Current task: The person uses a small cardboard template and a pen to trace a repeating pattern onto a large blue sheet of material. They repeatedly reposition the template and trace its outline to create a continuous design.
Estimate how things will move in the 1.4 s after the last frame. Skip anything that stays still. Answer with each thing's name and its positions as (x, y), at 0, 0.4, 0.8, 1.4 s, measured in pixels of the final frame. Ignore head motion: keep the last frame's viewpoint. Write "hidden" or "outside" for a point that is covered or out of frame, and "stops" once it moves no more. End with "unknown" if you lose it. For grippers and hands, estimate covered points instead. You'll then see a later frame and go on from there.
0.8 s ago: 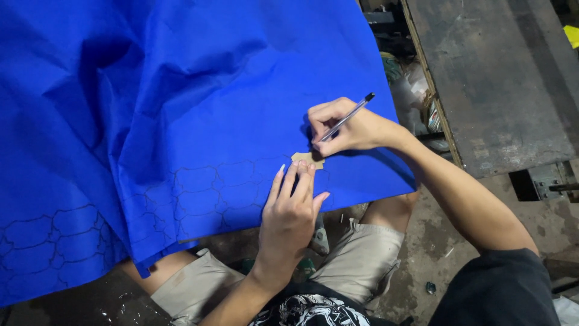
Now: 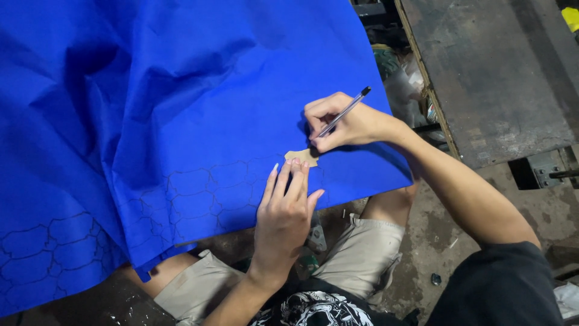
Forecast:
ballpoint pen with black end: (341, 116) (348, 116) (360, 124) (362, 126)

